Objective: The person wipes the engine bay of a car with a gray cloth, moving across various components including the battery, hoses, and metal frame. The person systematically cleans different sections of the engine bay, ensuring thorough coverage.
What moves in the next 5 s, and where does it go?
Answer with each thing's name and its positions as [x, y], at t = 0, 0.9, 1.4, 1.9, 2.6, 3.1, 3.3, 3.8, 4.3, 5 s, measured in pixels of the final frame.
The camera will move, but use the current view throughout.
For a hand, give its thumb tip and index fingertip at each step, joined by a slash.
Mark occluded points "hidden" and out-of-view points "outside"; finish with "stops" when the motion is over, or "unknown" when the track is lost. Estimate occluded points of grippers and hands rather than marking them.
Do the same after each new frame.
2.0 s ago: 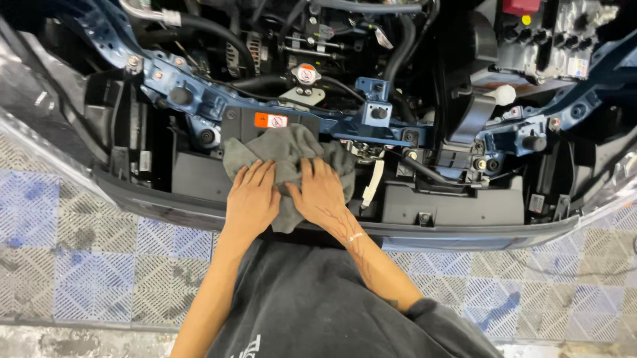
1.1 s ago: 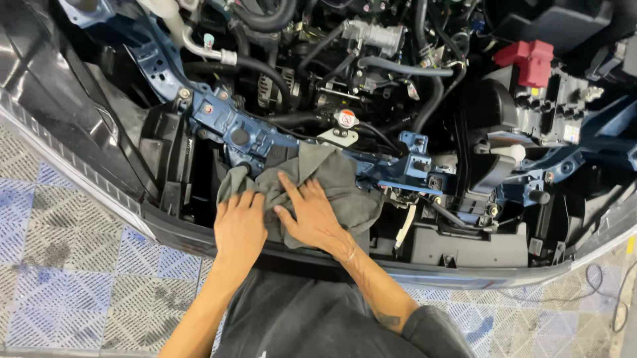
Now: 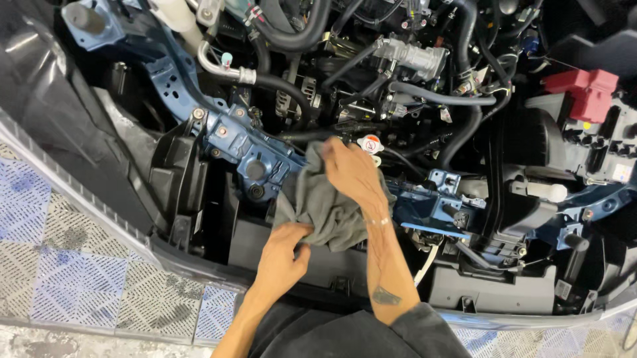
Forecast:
gray cloth: [323, 201] [282, 167] [303, 184] [274, 160] [283, 168] [278, 156] [277, 159] [282, 155] [298, 168] [293, 165]
left hand: [306, 240]/[308, 226] [282, 208]/[274, 189] [292, 208]/[289, 190] [284, 200]/[281, 179] [289, 199]/[290, 181] [292, 196]/[294, 179] [290, 195]/[293, 179] [294, 198]/[296, 183] [302, 205]/[306, 192] [299, 217]/[306, 207]
right hand: [320, 159]/[319, 150] [231, 123]/[225, 117] [292, 160]/[302, 166] [243, 123]/[234, 121] [267, 139]/[266, 137] [252, 120]/[241, 112] [254, 128]/[238, 119] [251, 126]/[244, 121] [295, 143]/[283, 136] [307, 167]/[301, 162]

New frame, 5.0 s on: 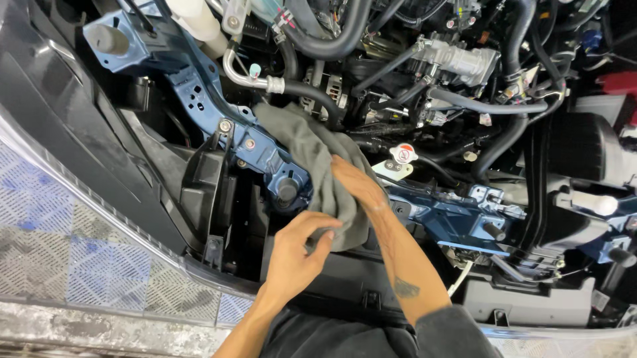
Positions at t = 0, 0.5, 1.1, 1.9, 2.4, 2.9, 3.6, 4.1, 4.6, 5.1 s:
gray cloth: [320, 171] [370, 195] [348, 186] [277, 178] [274, 173] [141, 213] [167, 154] [163, 176] [75, 59] [95, 96]
left hand: [331, 234]/[338, 223] [343, 274]/[363, 258] [313, 264]/[324, 242] [285, 246]/[285, 223] [273, 246]/[263, 212] [156, 241]/[108, 219] [180, 165]/[133, 141] [190, 210]/[153, 183] [83, 35]/outside [132, 102]/[77, 55]
right hand: [332, 168]/[325, 161] [378, 199]/[376, 196] [362, 188]/[361, 180] [278, 174]/[279, 164] [308, 178]/[291, 150] [227, 250]/[227, 202] [328, 238]/[316, 225] [208, 191]/[204, 157] [138, 137]/[144, 120] [165, 209]/[174, 182]

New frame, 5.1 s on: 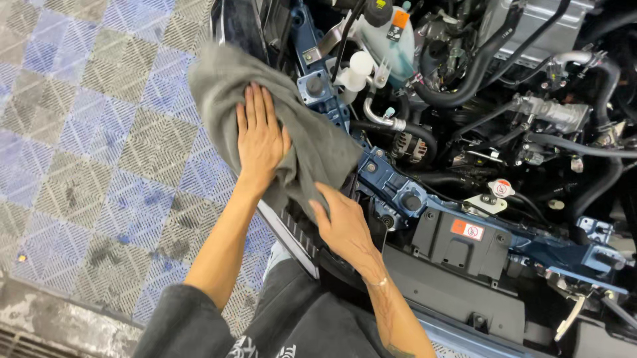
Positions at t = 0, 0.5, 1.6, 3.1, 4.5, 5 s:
gray cloth: [276, 129] [272, 126] [284, 173] [282, 168] [254, 63] [255, 59]
left hand: [284, 137]/[264, 104] [285, 140]/[258, 109] [288, 170]/[265, 148] [284, 157]/[263, 128] [263, 45]/[236, 7] [261, 32]/outside
right hand: [313, 214]/[318, 196] [298, 218]/[300, 201] [298, 260]/[296, 251] [283, 252]/[278, 237] [271, 160]/[275, 125] [258, 149]/[258, 119]

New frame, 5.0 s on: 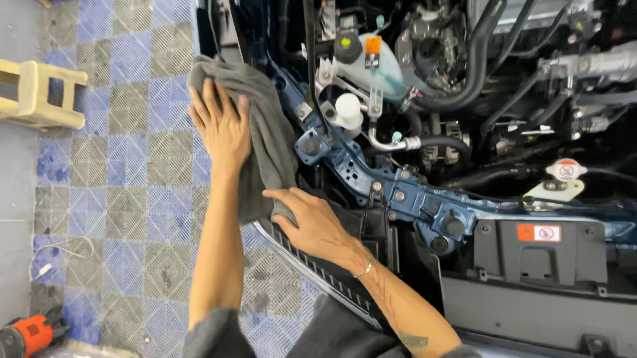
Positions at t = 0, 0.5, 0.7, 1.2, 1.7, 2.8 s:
gray cloth: [251, 137] [254, 118] [261, 152] [276, 185] [274, 181] [269, 169]
left hand: [251, 108]/[221, 90] [226, 73]/[212, 71] [263, 147]/[226, 127] [293, 185]/[258, 161] [272, 166]/[247, 141] [226, 188]/[221, 185]
right hand: [276, 221]/[267, 193] [281, 214]/[272, 191] [291, 235]/[282, 213] [335, 274]/[330, 266] [288, 184]/[288, 151] [231, 169]/[247, 122]

